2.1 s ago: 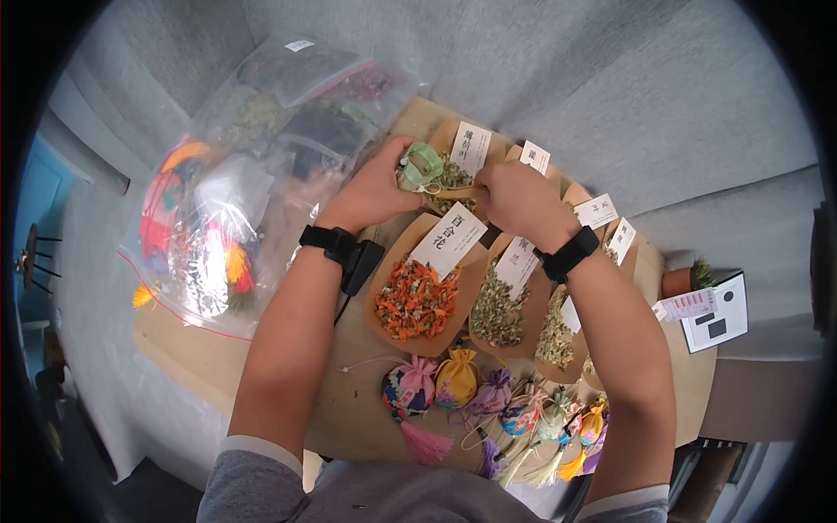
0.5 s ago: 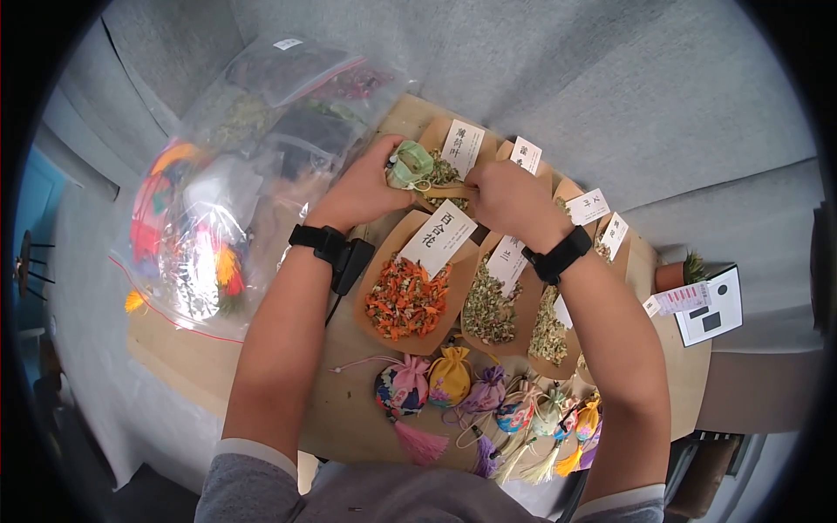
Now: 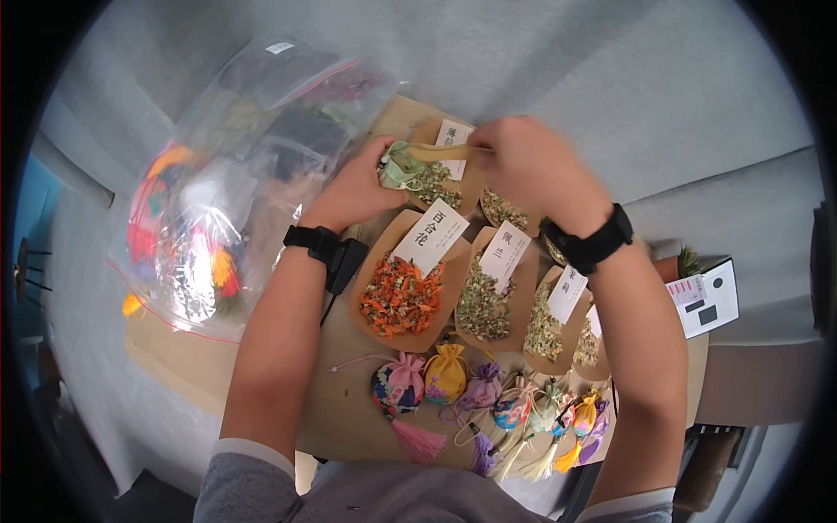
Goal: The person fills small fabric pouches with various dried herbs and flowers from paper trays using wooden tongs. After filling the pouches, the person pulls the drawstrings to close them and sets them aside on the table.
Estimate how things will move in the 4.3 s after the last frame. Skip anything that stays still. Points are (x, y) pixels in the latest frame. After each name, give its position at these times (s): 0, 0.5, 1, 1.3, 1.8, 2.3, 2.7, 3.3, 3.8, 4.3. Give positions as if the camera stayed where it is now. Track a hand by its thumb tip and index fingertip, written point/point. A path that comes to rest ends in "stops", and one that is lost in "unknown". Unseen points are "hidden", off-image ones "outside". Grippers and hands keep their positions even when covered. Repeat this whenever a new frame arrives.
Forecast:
wooden tongs: (454, 152) (455, 182) (446, 192) (469, 173) (459, 160) (461, 187) (449, 189) (461, 157) (448, 164) (448, 188)
right hand: (493, 162)/(484, 150) (483, 181)/(482, 177) (471, 196)/(465, 194) (494, 179)/(489, 171) (486, 168)/(485, 163) (488, 188)/(487, 187) (474, 193)/(470, 188) (486, 164)/(481, 158) (475, 170)/(469, 163) (470, 195)/(467, 195)

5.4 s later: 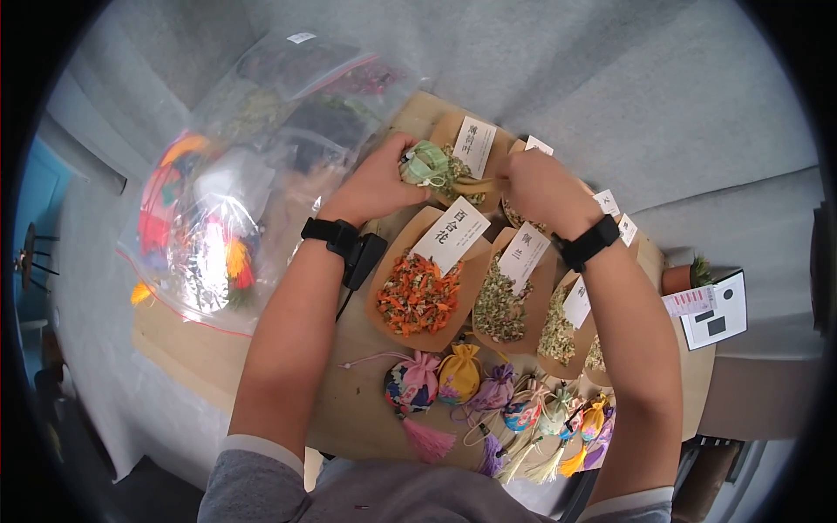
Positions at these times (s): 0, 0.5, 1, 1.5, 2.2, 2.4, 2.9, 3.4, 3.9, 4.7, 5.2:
light green drawstring pouch: (425, 165) (424, 164) (422, 164) (424, 164) (423, 164) (424, 164) (422, 164) (424, 165) (424, 165) (387, 122) (435, 411)
wooden tongs: (484, 186) (467, 189) (478, 156) (481, 182) (473, 190) (494, 173) (480, 154) (483, 192) (474, 187) (546, 149) (564, 405)
left hand: (428, 193)/(421, 150) (429, 192)/(423, 149) (429, 192)/(422, 150) (427, 192)/(422, 151) (430, 193)/(422, 149) (429, 192)/(422, 150) (430, 192)/(423, 150) (428, 192)/(422, 150) (431, 192)/(423, 150) (419, 154)/(395, 108) (486, 431)/(458, 405)
right hand: (512, 187)/(509, 185) (490, 197)/(488, 195) (514, 163)/(505, 157) (508, 181)/(505, 177) (497, 195)/(490, 187) (526, 180)/(517, 171) (517, 165)/(508, 156) (512, 197)/(513, 196) (503, 195)/(498, 190) (542, 194)/(543, 177) (501, 458)/(508, 428)

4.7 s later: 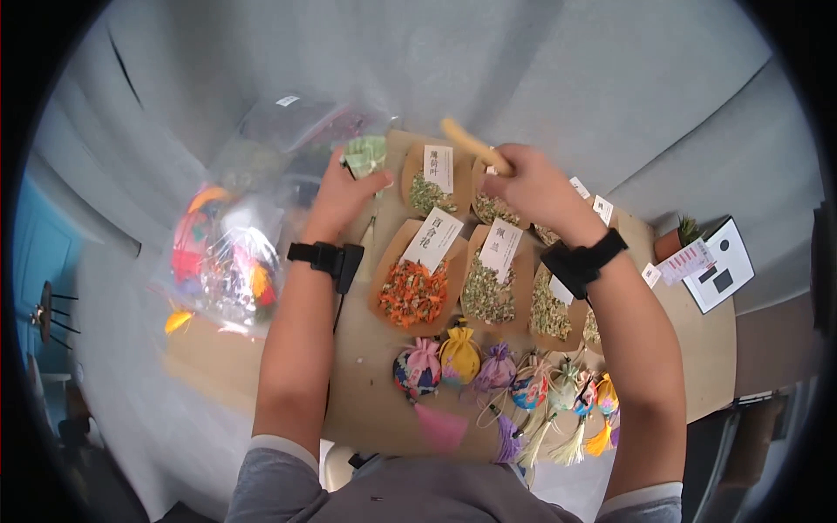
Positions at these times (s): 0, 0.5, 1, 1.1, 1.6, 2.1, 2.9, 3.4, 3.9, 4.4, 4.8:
light green drawstring pouch: (364, 157) (406, 336) (484, 448) (486, 454) (524, 458) (612, 427) (640, 395) (640, 395) (640, 395) (659, 421) (545, 420)
wooden tongs: (480, 148) (494, 304) (559, 433) (564, 436) (614, 433) (648, 423) (667, 383) (668, 400) (659, 386) (696, 411) (573, 412)
left hand: (390, 176)/(368, 145) (457, 360)/(404, 303) (486, 486)/(475, 439) (482, 490)/(468, 447) (509, 473)/(495, 456) (597, 431)/(590, 401) (417, 386)/(421, 369) (337, 335)/(326, 345) (356, 316)/(338, 331) (521, 400)/(522, 388) (541, 430)/(552, 404)
right hand: (484, 182)/(486, 171) (457, 362)/(463, 340) (523, 468)/(530, 445) (536, 458)/(540, 440) (598, 447)/(574, 452) (627, 426)/(636, 411) (662, 388)/(675, 383) (660, 407)/(658, 410) (649, 396)/(648, 402) (663, 418)/(667, 424) (552, 429)/(567, 419)

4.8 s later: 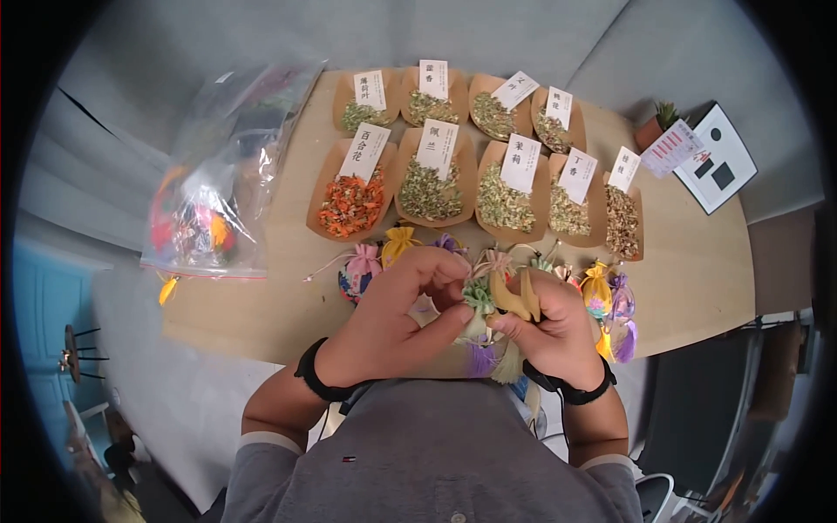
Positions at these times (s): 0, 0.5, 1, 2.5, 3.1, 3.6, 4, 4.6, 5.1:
light green drawstring pouch: (479, 309) (456, 316) (455, 297) (415, 324) (246, 118) (354, 103) (361, 106) (345, 98) (343, 93)
wooden tongs: (514, 297) (482, 320) (502, 283) (453, 361) (402, 133) (449, 130) (419, 112) (387, 99) (373, 91)
left hand: (464, 316)/(465, 279) (433, 317)/(446, 300) (409, 312)/(413, 292) (389, 336)/(387, 295) (262, 143)/(239, 96) (334, 93)/(360, 76) (342, 95)/(372, 80) (334, 103)/(359, 77) (336, 101)/(351, 70)
right hand: (490, 320)/(508, 306) (488, 309)/(470, 295) (497, 292)/(485, 278) (466, 337)/(454, 319) (390, 189)/(392, 155) (446, 148)/(453, 141) (438, 124)/(436, 122) (403, 105)/(390, 102) (385, 101)/(373, 99)

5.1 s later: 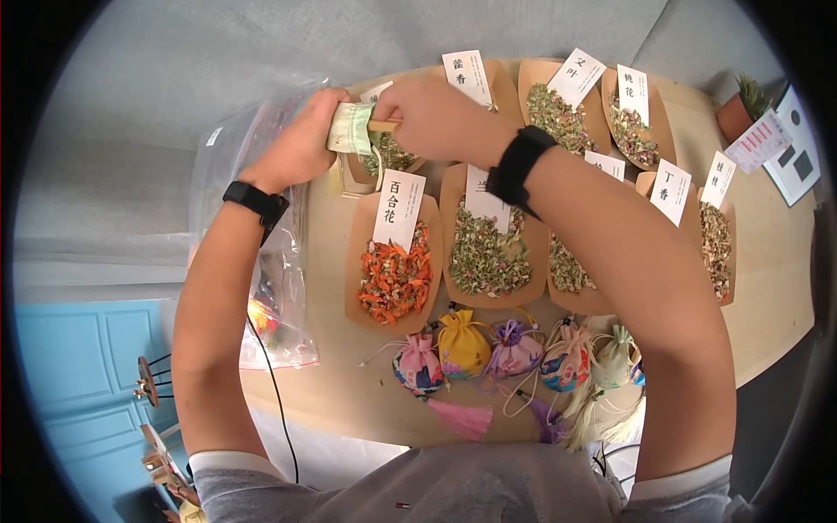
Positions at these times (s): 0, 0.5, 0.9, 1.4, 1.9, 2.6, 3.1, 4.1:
light green drawstring pouch: (351, 128) (353, 135) (354, 136) (306, 131) (304, 121) (363, 130) (354, 140) (350, 156)
wooden tongs: (385, 127) (401, 142) (403, 138) (407, 81) (396, 99) (425, 93) (644, 148) (740, 351)
left hand: (343, 144)/(350, 100) (335, 136)/(347, 98) (337, 138)/(348, 93) (304, 152)/(295, 104) (319, 134)/(306, 140) (355, 121)/(344, 119) (342, 141)/(342, 138) (341, 148)/(336, 114)
right hand: (404, 138)/(387, 137) (430, 134)/(410, 134) (428, 131)/(410, 130) (438, 113)/(442, 107) (424, 117)/(434, 114) (457, 112)/(465, 112) (647, 195)/(660, 173) (726, 371)/(727, 370)

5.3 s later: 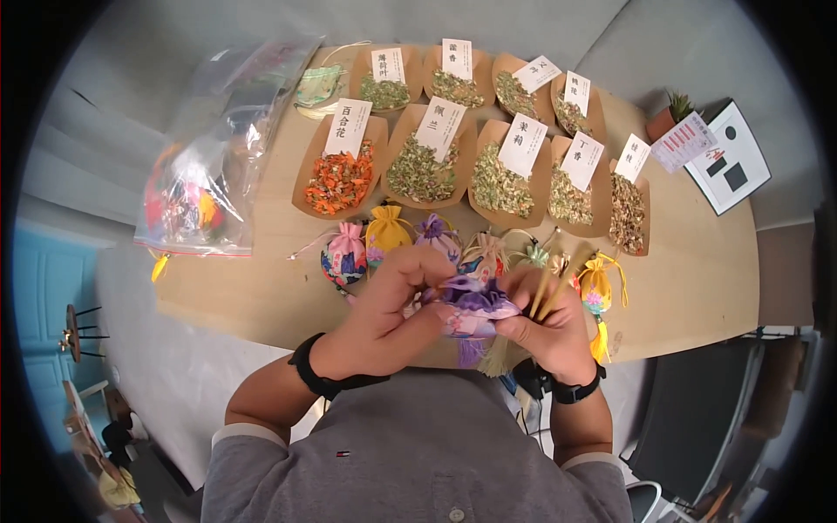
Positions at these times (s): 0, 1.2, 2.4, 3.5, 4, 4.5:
wooden tongs: (557, 277) (438, 349) (487, 236) (566, 180) (499, 89) (482, 71)
purple and pink drawstring pouch: (471, 306) (442, 331) (362, 149) (456, 73) (449, 56) (451, 60)
left hand: (439, 308)/(443, 279) (425, 344)/(439, 314) (403, 195)/(379, 114) (431, 57)/(462, 50) (422, 59)/(459, 43) (427, 61)/(461, 51)
right hand: (496, 326)/(513, 308) (474, 336)/(453, 321) (494, 252)/(487, 167) (574, 207)/(570, 182) (517, 109)/(505, 103) (501, 79)/(491, 77)

